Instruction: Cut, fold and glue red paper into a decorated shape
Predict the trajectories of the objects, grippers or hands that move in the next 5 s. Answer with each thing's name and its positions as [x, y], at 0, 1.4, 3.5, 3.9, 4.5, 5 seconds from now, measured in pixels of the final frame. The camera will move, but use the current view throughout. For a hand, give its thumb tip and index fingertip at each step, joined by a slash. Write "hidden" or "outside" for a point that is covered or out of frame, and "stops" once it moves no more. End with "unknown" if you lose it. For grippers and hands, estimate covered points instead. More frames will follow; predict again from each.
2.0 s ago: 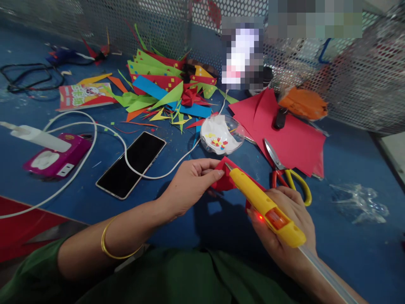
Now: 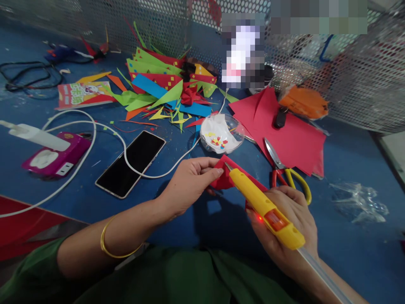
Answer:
red notched paper cutout with yellow diamonds: [227, 178] [231, 176] [246, 184] [244, 185] stops
yellow hot glue gun: [267, 209] [277, 210] [341, 199] [366, 217] stops
left hand: [229, 169]/[232, 166] [228, 170]/[232, 164] [226, 168]/[228, 162] [224, 171]/[231, 167] stops
right hand: [250, 207]/[254, 207] [255, 208]/[260, 206] [332, 213]/[343, 196] [368, 183]/[360, 166] [220, 134]/[219, 138] [218, 139]/[217, 142]

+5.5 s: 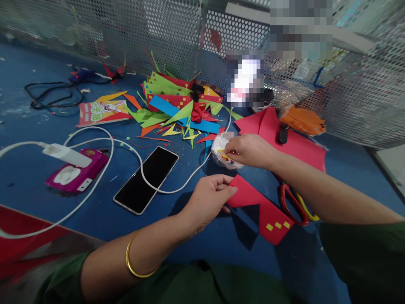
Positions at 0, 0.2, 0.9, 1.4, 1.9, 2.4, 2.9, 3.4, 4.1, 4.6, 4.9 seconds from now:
red notched paper cutout with yellow diamonds: [260, 203] [260, 204] [260, 204] [258, 200] [263, 202] [256, 202] [258, 206] [249, 206] [252, 206] [253, 207] [248, 207]
small yellow paper diamond: hidden hidden hidden [232, 142] [261, 188] [254, 190] [257, 192] [250, 197] [250, 195] [253, 194] [248, 194]
left hand: [238, 188]/[245, 184] [238, 188]/[245, 186] [238, 189]/[245, 186] [236, 187]/[242, 184] [248, 192]/[248, 186] [250, 194]/[247, 188] [251, 200]/[246, 197] [253, 198]/[246, 195] [250, 195]/[246, 195] [253, 198]/[243, 194] [252, 198]/[248, 187]
right hand: [229, 152]/[229, 157] [228, 144]/[225, 148] [222, 149]/[221, 153] [234, 144]/[230, 146] [267, 189]/[261, 190] [257, 190]/[253, 193] [261, 194]/[257, 195] [257, 197]/[253, 201] [260, 194]/[258, 197] [259, 195]/[258, 198] [255, 194]/[253, 199]

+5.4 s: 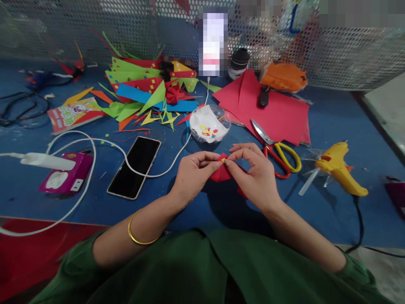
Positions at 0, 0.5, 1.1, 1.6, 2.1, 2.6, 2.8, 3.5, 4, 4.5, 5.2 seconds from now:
red notched paper cutout with yellow diamonds: [224, 173] [223, 174] [228, 172] [227, 173] [228, 172] [227, 172] [227, 173] [240, 168] [239, 166] [239, 160] [235, 150]
yellow hot glue gun: [338, 166] [338, 166] [338, 166] [338, 166] [338, 166] [338, 166] [338, 166] [338, 166] [334, 161] outside [251, 179]
small yellow paper diamond: [223, 160] [223, 159] [222, 159] [221, 160] [221, 160] [220, 157] [219, 155] [218, 151] [217, 149] [214, 146] [211, 142]
left hand: [226, 163]/[223, 159] [227, 162]/[223, 160] [225, 160]/[222, 158] [226, 161]/[221, 162] [224, 153]/[222, 163] [225, 158]/[222, 164] [226, 158]/[222, 164] [224, 160]/[220, 161] [222, 157]/[221, 159] [221, 154]/[219, 154] [218, 154]/[217, 149]
right hand: [228, 160]/[229, 164] [228, 159]/[229, 165] [233, 161]/[234, 157] [231, 164]/[231, 160] [234, 162]/[233, 158] [233, 162]/[233, 159] [233, 164]/[232, 160] [314, 152]/[322, 134] [326, 174]/[337, 167] [371, 178]/[375, 170] [238, 184]/[238, 180]

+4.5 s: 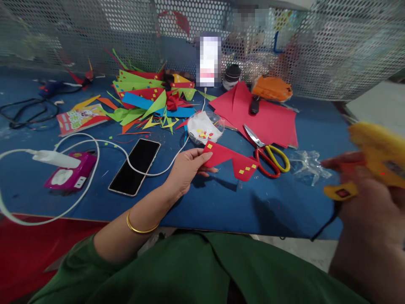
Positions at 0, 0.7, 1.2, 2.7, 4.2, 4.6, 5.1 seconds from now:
red notched paper cutout with yellow diamonds: [232, 159] [228, 149] stops
yellow hot glue gun: [377, 158] [233, 168] [231, 167] stops
right hand: [338, 168]/[340, 162] [230, 179]/[230, 175] [228, 178]/[230, 177] [228, 178]/[234, 179] stops

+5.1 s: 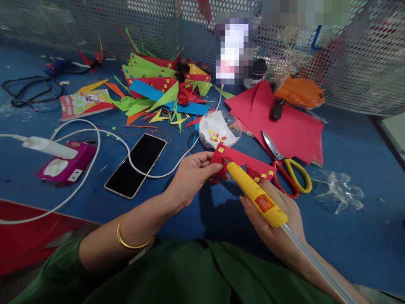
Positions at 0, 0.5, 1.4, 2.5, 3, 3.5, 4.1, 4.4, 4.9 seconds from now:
red notched paper cutout with yellow diamonds: [245, 161] [245, 161] [245, 160] [240, 158] [242, 161] [243, 167] [243, 171] [246, 174] [245, 174]
yellow hot glue gun: [258, 195] [258, 195] [269, 199] hidden [368, 186] [363, 197] hidden hidden hidden
small yellow paper diamond: [221, 150] [221, 150] [221, 150] [215, 145] [218, 148] [221, 153] [224, 158] stops
left hand: [228, 165]/[227, 159] [229, 165]/[227, 159] [227, 164]/[227, 159] [222, 160]/[219, 155] [225, 164]/[223, 158] [224, 166]/[226, 162] [225, 172]/[229, 169] stops
right hand: [243, 197]/[251, 199] [244, 195]/[253, 199] [248, 198]/[251, 195] [329, 190]/[316, 182] [338, 184]/[346, 192] unknown

